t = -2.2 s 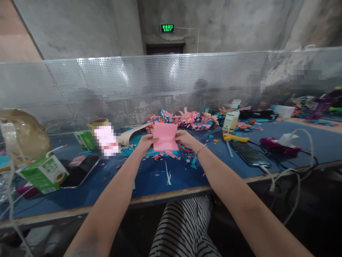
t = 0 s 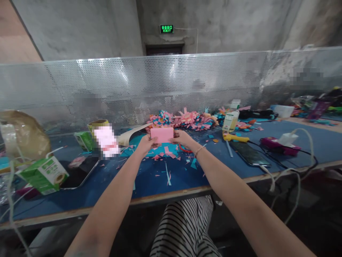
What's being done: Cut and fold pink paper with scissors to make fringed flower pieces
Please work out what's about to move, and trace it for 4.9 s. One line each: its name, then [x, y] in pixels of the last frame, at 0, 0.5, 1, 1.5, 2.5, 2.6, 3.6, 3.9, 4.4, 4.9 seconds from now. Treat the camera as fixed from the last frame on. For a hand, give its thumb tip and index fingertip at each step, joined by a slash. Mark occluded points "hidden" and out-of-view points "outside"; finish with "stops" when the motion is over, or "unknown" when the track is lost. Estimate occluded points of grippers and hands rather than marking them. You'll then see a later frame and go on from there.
pink paper sheet: [162, 135] [164, 137] [165, 135] [170, 146] [169, 149] [166, 144] stops
left hand: [160, 137]/[158, 136] [162, 141]/[157, 141] [163, 140]/[159, 140] [166, 148]/[164, 145] [165, 139]/[165, 142] [163, 136]/[164, 139] [159, 134]/[161, 135] [158, 134]/[160, 135] [158, 135]/[159, 136] [159, 135]/[161, 138]
right hand: [169, 141]/[168, 135] [169, 138]/[171, 135] [171, 135]/[171, 133] [169, 141]/[172, 143] [168, 142]/[172, 143] [169, 139]/[172, 141] [172, 134]/[173, 136] [173, 135]/[171, 132] [172, 135]/[171, 133] [171, 135]/[173, 136]

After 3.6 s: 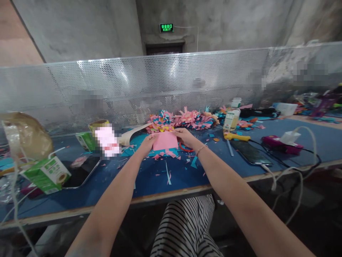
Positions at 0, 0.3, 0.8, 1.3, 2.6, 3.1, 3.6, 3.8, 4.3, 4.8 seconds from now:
pink paper sheet: [165, 141] [164, 140] [164, 140] [165, 141] [166, 150] [167, 139] [165, 135] [167, 137] [169, 136] [165, 135]
left hand: [159, 133]/[161, 135] [158, 134]/[160, 135] [158, 135]/[159, 136] [159, 135]/[161, 138] [163, 138]/[160, 144] [161, 135]/[161, 138] [162, 138]/[160, 138] [165, 139]/[161, 140] [168, 143]/[164, 145] [164, 140]/[163, 141]
right hand: [172, 133]/[173, 135] [173, 134]/[171, 131] [172, 134]/[171, 132] [171, 135]/[173, 136] [166, 142]/[174, 144] [169, 134]/[174, 138] [169, 134]/[170, 136] [171, 130]/[170, 132] [175, 126]/[176, 132] [169, 136]/[167, 135]

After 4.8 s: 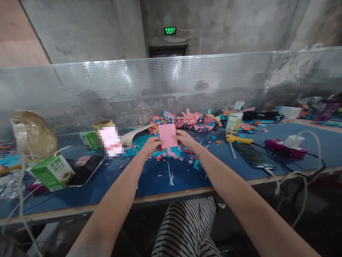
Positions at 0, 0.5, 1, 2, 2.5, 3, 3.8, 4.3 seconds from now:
pink paper sheet: [168, 136] [167, 136] [168, 141] [166, 139] [167, 141] [166, 139] [170, 145] [167, 141]
left hand: [167, 141]/[165, 142] [164, 139]/[164, 135] [160, 142]/[165, 138] [166, 140]/[165, 135] [168, 143]/[165, 139] [167, 142]/[164, 138] [171, 146]/[166, 145] [163, 135]/[163, 142]

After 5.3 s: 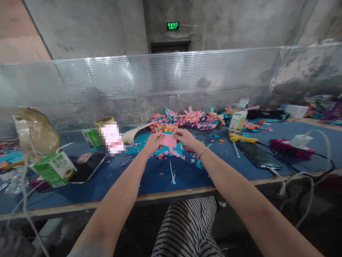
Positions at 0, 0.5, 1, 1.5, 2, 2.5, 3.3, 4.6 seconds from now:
pink paper sheet: [168, 141] [166, 140] [167, 136] [167, 137] [167, 133] [166, 134] [166, 133] [157, 134]
left hand: [166, 134]/[163, 141] [162, 133]/[160, 140] [163, 134]/[163, 136] [165, 137]/[164, 139] [169, 136]/[168, 134] [168, 136]/[166, 133] [158, 132]/[156, 130] [143, 125]/[141, 130]
right hand: [172, 136]/[174, 138] [169, 143]/[167, 135] [171, 134]/[173, 139] [173, 134]/[174, 133] [168, 139]/[167, 133] [168, 141]/[166, 131] [182, 134]/[182, 128] [175, 137]/[173, 139]

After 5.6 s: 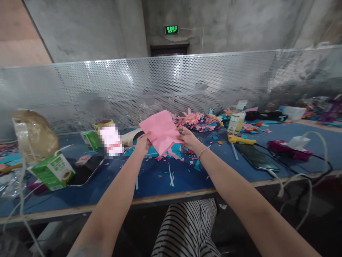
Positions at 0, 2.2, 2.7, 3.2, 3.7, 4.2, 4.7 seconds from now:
pink paper sheet: [161, 132] [172, 127] [170, 125] [153, 122] [147, 117] [155, 117] [155, 117]
red and yellow scissors: [188, 149] hidden [193, 126] [186, 134] [178, 139] stops
left hand: [152, 131]/[152, 132] [144, 125]/[155, 131] [162, 137]/[161, 133] [145, 131]/[144, 131] [139, 129]/[138, 128] [145, 128]/[144, 128] [146, 128]/[145, 127]

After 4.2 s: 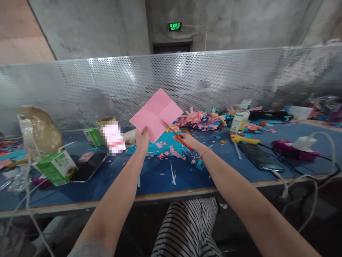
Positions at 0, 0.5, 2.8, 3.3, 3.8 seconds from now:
pink paper sheet: [157, 115] [157, 115] [163, 117] [162, 117] [166, 118]
left hand: [147, 126]/[146, 126] [147, 126]/[147, 125] [152, 128]/[151, 126] [151, 128]/[151, 124] [155, 128]/[154, 126]

